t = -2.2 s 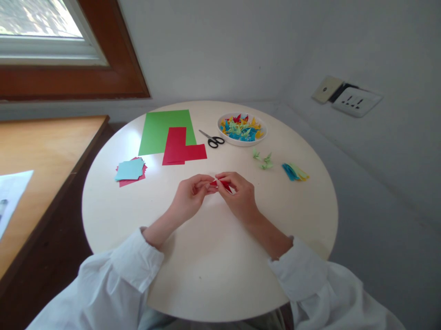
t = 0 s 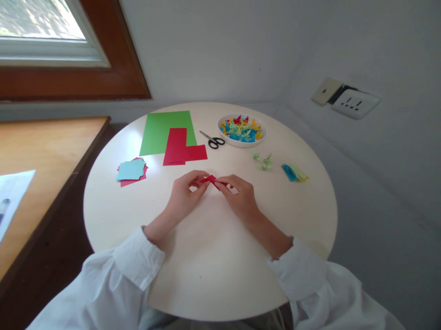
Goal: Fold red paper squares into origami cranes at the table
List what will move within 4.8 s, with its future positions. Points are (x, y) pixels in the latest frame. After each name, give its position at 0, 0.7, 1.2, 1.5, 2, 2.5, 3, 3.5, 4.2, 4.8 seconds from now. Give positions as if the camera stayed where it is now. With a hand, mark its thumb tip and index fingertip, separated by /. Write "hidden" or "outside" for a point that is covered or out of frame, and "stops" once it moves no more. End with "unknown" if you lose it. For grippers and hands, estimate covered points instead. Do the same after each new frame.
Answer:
left hand: (209, 182)/(210, 177) (210, 184)/(210, 182) (209, 182)/(209, 183) (211, 183)/(209, 183) (210, 184)/(209, 182) (206, 188)/(213, 188) (205, 189)/(211, 190) (205, 188)/(211, 188) (205, 187)/(211, 187) (208, 184)/(213, 184)
right hand: (217, 182)/(214, 183) (216, 184)/(214, 183) (215, 183)/(217, 185) (216, 183)/(217, 185) (215, 184)/(217, 185) (215, 187)/(217, 188) (218, 188)/(217, 191) (217, 184)/(220, 179) (218, 180)/(218, 178) (218, 180)/(221, 176)

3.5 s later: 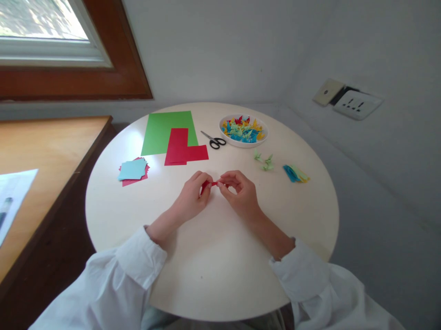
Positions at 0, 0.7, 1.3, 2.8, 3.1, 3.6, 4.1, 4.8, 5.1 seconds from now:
left hand: (207, 188)/(212, 189) (207, 187)/(212, 187) (209, 184)/(215, 184) (210, 187)/(213, 186) (212, 181)/(212, 181) (214, 178)/(215, 176) (216, 179)/(216, 179) (215, 187)/(214, 186) (216, 190)/(214, 190)
right hand: (218, 184)/(222, 179) (220, 181)/(220, 178) (219, 180)/(223, 176) (218, 180)/(225, 179) (230, 173)/(229, 171) (220, 176)/(218, 166) (218, 179)/(219, 176) (218, 185)/(218, 184) (217, 188)/(217, 188)

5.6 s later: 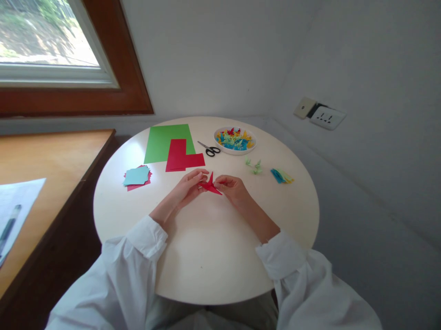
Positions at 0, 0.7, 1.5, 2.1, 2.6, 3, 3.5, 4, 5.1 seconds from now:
red origami crane: (210, 185) (212, 179) (204, 175) (209, 173) (206, 167) (207, 170) (208, 170) (210, 168) (210, 167)
left hand: (204, 175)/(208, 175) (212, 181)/(210, 180) (202, 175)/(202, 176) (207, 173)/(205, 171) (205, 164)/(202, 167) (208, 171)/(205, 166) (205, 169)/(202, 165) (203, 169)/(203, 165) (200, 162)/(201, 167)
right hand: (213, 185)/(215, 185) (216, 179)/(218, 173) (216, 182)/(219, 178) (215, 172)/(215, 173) (211, 167)/(211, 170) (209, 170)/(210, 169) (214, 169)/(214, 164) (217, 166)/(217, 162) (217, 167)/(215, 166)

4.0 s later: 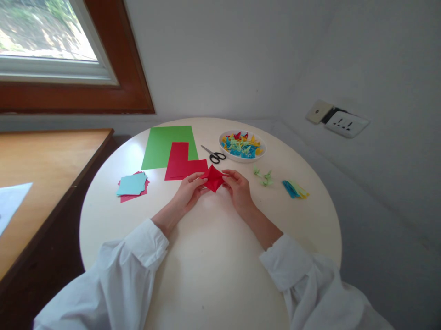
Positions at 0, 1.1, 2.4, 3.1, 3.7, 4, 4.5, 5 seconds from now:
red origami crane: (214, 179) (215, 178) (214, 184) (212, 188) (212, 190) (211, 189) (210, 189) (214, 185)
left hand: (207, 180)/(207, 175) (203, 171)/(205, 176) (210, 179)/(209, 178) (213, 185)/(212, 186) (214, 185)/(214, 188) (213, 183)/(212, 185) (212, 183)/(212, 187) (216, 183)/(215, 179)
right hand: (223, 177)/(223, 172) (224, 179)/(221, 177) (219, 181)/(219, 179) (214, 186)/(214, 188) (212, 188)/(213, 190) (216, 187)/(214, 185) (211, 191)/(211, 190) (214, 188)/(216, 187)

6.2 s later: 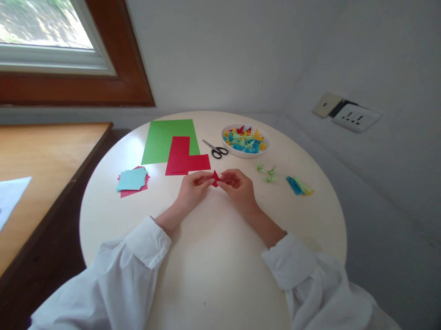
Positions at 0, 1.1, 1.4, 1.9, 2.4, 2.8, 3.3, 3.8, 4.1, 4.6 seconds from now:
right hand: (216, 182)/(222, 176) (215, 184)/(217, 175) (213, 185)/(215, 182) (216, 182)/(216, 185) (217, 182)/(217, 172) (216, 182)/(217, 179) (219, 184)/(218, 181) (219, 182)/(218, 180) (217, 181)/(223, 178) (217, 182)/(219, 178)

